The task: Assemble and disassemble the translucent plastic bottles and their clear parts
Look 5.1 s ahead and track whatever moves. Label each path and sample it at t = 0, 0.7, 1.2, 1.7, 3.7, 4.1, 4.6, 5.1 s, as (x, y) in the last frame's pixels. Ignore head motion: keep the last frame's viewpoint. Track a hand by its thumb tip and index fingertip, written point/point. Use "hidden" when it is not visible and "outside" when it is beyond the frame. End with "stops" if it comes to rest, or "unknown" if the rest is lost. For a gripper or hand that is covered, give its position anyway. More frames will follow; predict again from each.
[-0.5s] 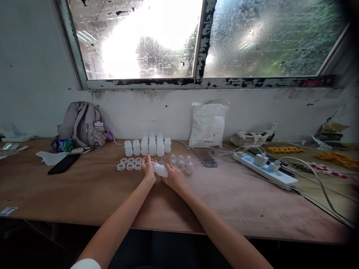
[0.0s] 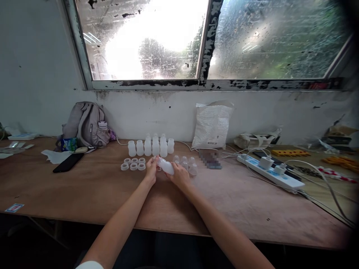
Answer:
translucent plastic bottle: (167, 167) (165, 166) (166, 176) hidden (159, 168) (160, 171) (155, 162) (158, 161)
clear dome cap: (156, 161) (154, 160) (146, 159) (169, 171) (176, 174) stops
clear bottle nipple: hidden hidden (153, 165) hidden (160, 159) (161, 163) (167, 157) (165, 156)
left hand: (159, 157)/(159, 157) (156, 156)/(156, 158) (145, 152)/(146, 154) (172, 171)/(169, 163) unknown
right hand: (167, 172)/(170, 165) (167, 172)/(168, 163) (162, 176)/(163, 177) unknown

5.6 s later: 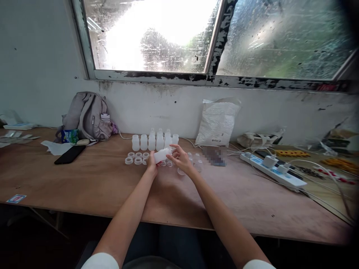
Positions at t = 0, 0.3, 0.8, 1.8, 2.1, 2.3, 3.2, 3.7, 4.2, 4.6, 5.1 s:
translucent plastic bottle: (160, 156) (159, 154) (160, 158) (161, 157) (169, 161) (171, 167) (165, 164) (151, 123) (143, 131) (144, 134) (145, 133)
translucent screw ring: (168, 152) (167, 150) (168, 155) (171, 153) (178, 153) (177, 156) (179, 156) (160, 173) stops
clear bottle nipple: (172, 149) (171, 149) (172, 154) (175, 152) (181, 150) (180, 152) (183, 153) (161, 169) (159, 173) stops
left hand: (155, 151)/(158, 154) (153, 151)/(156, 153) (152, 153)/(154, 155) (156, 151)/(159, 154) (170, 157)/(171, 156) (174, 161)/(176, 160) (168, 154)/(169, 155) (152, 118)/(149, 117) (146, 127)/(143, 124) (148, 134)/(147, 132) (150, 130)/(148, 128)
right hand: (168, 155)/(169, 147) (172, 151)/(172, 148) (171, 153)/(171, 153) (177, 150)/(177, 151) (183, 148)/(183, 149) (181, 148)/(181, 149) (184, 148)/(184, 146) (162, 167)/(160, 163) (159, 170)/(157, 167) (159, 170)/(156, 168) (158, 170)/(158, 170)

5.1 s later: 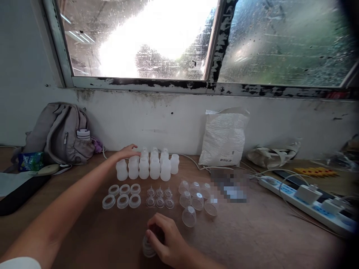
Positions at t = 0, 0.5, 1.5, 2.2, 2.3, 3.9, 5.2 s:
translucent screw ring: (149, 247) (148, 217) (151, 223) (145, 217) (143, 214) (142, 233) (104, 215)
clear bottle nipple: (150, 236) (154, 217) (155, 220) (155, 212) (154, 210) (149, 212) (149, 212)
left hand: (140, 151)/(137, 147) (149, 218)/(150, 205) (148, 228)/(151, 212) (144, 221)/(148, 208) (143, 218)/(143, 209) (144, 230)/(142, 229) (106, 219)/(102, 201)
right hand: (150, 232)/(149, 232) (157, 210)/(156, 212) (155, 223)/(154, 218) (161, 220)/(154, 210) (160, 218)/(152, 207) (161, 220)/(160, 206) (164, 222)/(156, 212)

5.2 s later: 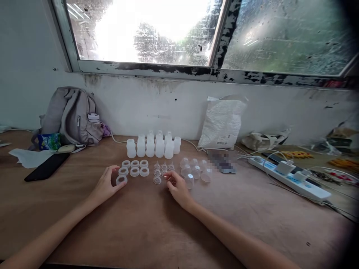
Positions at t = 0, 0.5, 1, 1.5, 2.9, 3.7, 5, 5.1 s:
translucent plastic bottle: (150, 137) (150, 137) (151, 136) (149, 122) (170, 204) (168, 196) (165, 192) (163, 184)
clear dome cap: (151, 132) (151, 132) (150, 131) (144, 114) (162, 177) (160, 171) stops
screw ring with clear nipple: hidden hidden hidden hidden (166, 187) (163, 181) (160, 181) (159, 179)
left hand: (125, 181)/(120, 169) (129, 171)/(127, 160) (153, 131)/(149, 127) (150, 117)/(146, 113) (170, 170)/(176, 163) (165, 165)/(163, 165) (163, 167)/(163, 168) (164, 167)/(163, 168)
right hand: (170, 183)/(164, 176) (170, 184)/(164, 177) (171, 185)/(165, 179) (171, 191)/(164, 184) (169, 197)/(163, 202) (162, 195)/(159, 195) (159, 198)/(160, 192) (160, 195)/(161, 187)

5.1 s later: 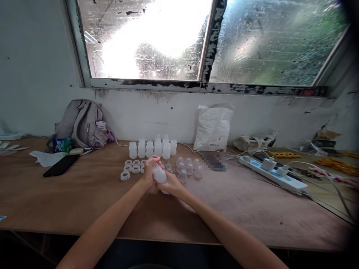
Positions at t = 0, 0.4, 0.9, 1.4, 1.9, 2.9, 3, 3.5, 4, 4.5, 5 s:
translucent plastic bottle: (160, 176) (161, 172) (162, 185) (160, 176) (163, 172) (163, 176) (163, 176) (163, 177) (164, 175) (166, 174) (174, 179)
clear dome cap: (155, 165) (153, 163) (151, 167) (149, 164) (147, 161) (163, 156) (164, 157) (175, 162) (195, 180) (191, 176) (190, 176)
screw ring with clear nipple: (157, 171) (156, 167) (154, 172) (154, 169) (163, 164) (164, 166) (164, 166) (164, 165) (165, 165) (166, 164) (180, 178)
left hand: (160, 159)/(159, 161) (159, 157)/(160, 160) (155, 156)/(155, 160) (148, 153)/(149, 156) (147, 156)/(145, 156) (160, 158)/(161, 150) (162, 159)/(163, 151) (166, 165)/(161, 147) (172, 176)/(167, 159) (172, 176)/(168, 163) (177, 184)/(178, 169)
right hand: (158, 185)/(159, 179) (162, 178)/(164, 172) (160, 179)/(155, 179) (158, 183)/(160, 171) (159, 178)/(163, 168) (167, 172)/(172, 158) (167, 172)/(172, 158) (174, 168)/(177, 153) (196, 185)/(196, 177) (197, 182)/(197, 174) (195, 175)/(192, 174)

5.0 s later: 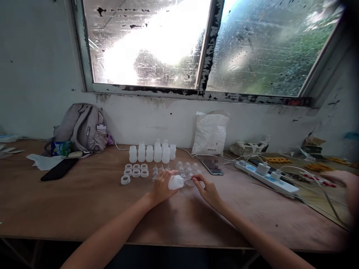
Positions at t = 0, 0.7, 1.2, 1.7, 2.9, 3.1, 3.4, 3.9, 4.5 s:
translucent plastic bottle: (175, 182) (173, 178) (174, 184) (172, 193) (158, 191) (154, 191) (149, 191) (147, 189) (147, 189)
screw ring with clear nipple: (180, 182) (175, 171) (176, 176) (176, 179) (170, 181) (167, 183) (163, 187) (161, 185) (161, 184)
left hand: (178, 187)/(178, 173) (179, 186)/(175, 172) (179, 190)/(176, 183) (179, 193)/(178, 192) (168, 192)/(171, 192) (166, 193)/(168, 194) (161, 194)/(162, 197) (158, 190)/(159, 195) (158, 190)/(159, 195)
right hand: (194, 179)/(192, 178) (174, 158)/(171, 161) (171, 165)/(169, 162) (172, 164)/(167, 160) (171, 167)/(172, 176) (167, 170)/(172, 179) (163, 178)/(164, 188) (165, 182)/(160, 179) (165, 182)/(161, 180)

